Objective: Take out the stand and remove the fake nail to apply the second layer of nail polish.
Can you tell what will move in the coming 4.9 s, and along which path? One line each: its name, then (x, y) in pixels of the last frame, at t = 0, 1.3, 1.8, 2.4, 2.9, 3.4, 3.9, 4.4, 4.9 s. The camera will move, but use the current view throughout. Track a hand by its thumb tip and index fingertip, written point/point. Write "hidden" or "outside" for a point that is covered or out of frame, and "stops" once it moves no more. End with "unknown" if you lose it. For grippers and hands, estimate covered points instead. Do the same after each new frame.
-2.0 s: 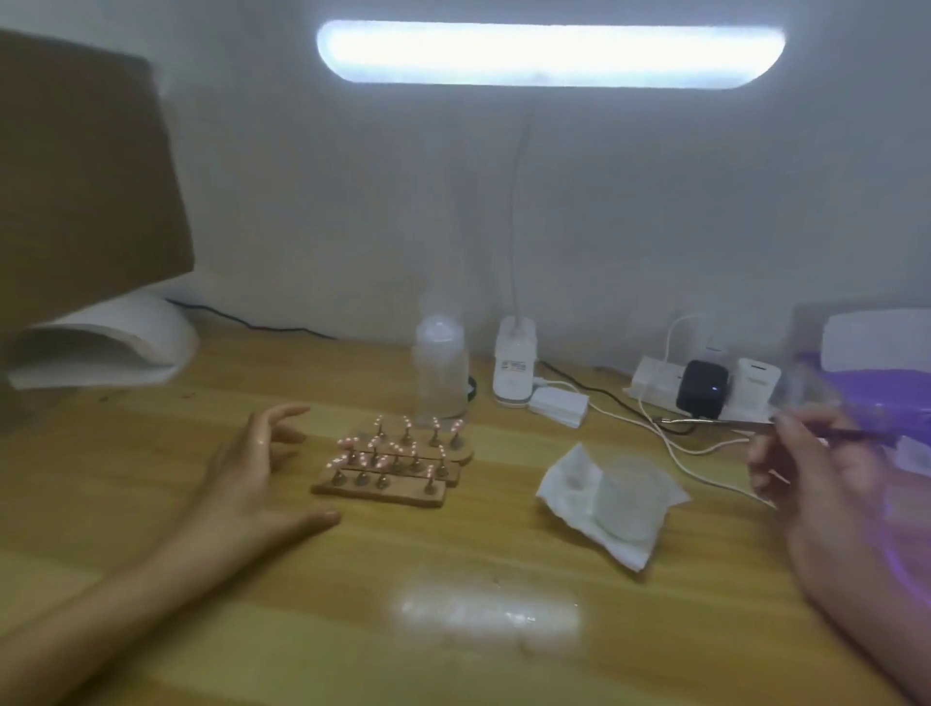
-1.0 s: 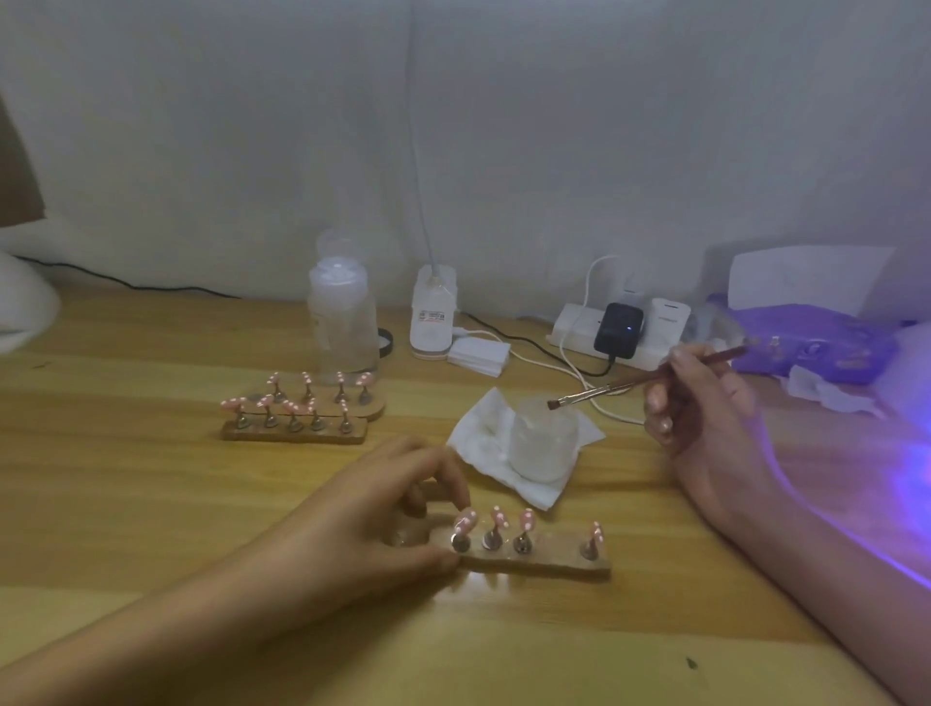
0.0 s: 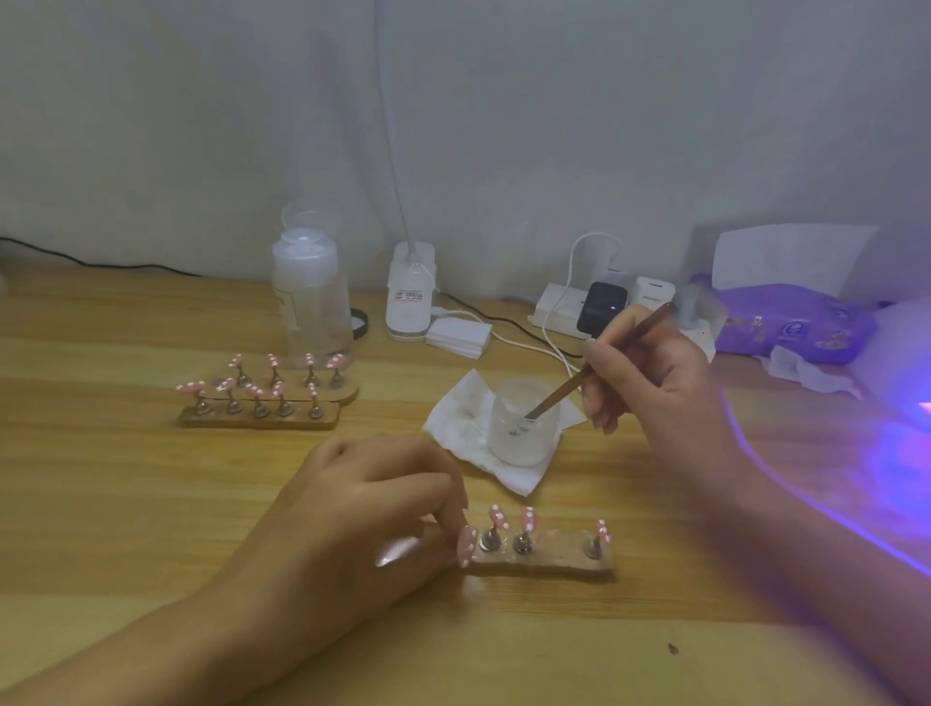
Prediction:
pink dotted fake nail on metal peg: (465, 546) (490, 385) (500, 396) stops
thin brown nail brush: (594, 368) (622, 365) (610, 371) (615, 367) (610, 370) (604, 369) (604, 369) (608, 365) (611, 368)
left hand: (467, 545)/(452, 546) (487, 393)/(489, 393) (489, 404)/(483, 405) stops
right hand: (589, 338)/(598, 363) (646, 334)/(651, 356) (629, 331)/(638, 367) (635, 331)/(648, 363) (632, 334)/(642, 362) (629, 330)/(636, 366) (632, 325)/(634, 362) (633, 327)/(635, 360) (632, 332)/(639, 361)

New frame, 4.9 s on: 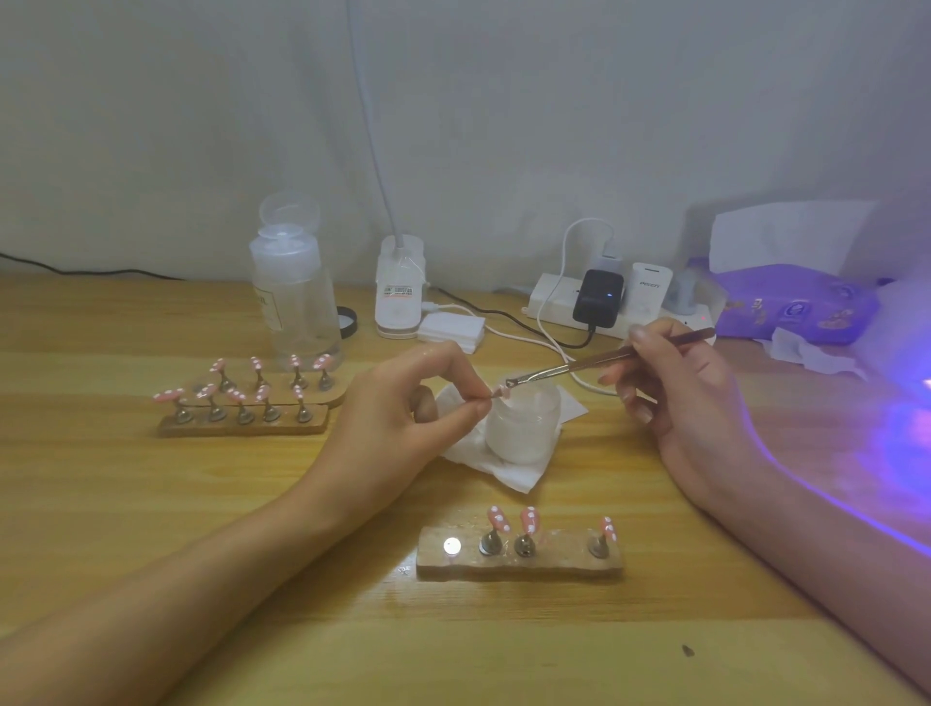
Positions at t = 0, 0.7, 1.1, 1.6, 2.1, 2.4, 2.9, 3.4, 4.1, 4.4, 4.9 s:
thin brown nail brush: (611, 357) (609, 361) (616, 354) (613, 362) (586, 359) (625, 348) (613, 353) stops
right hand: (631, 319)/(640, 348) (626, 327)/(640, 353) (635, 324)/(648, 349) (631, 332)/(641, 357) (577, 325)/(591, 358) (640, 304)/(648, 337) (650, 319)/(638, 344) (633, 325)/(632, 355) (638, 318)/(640, 348) stops

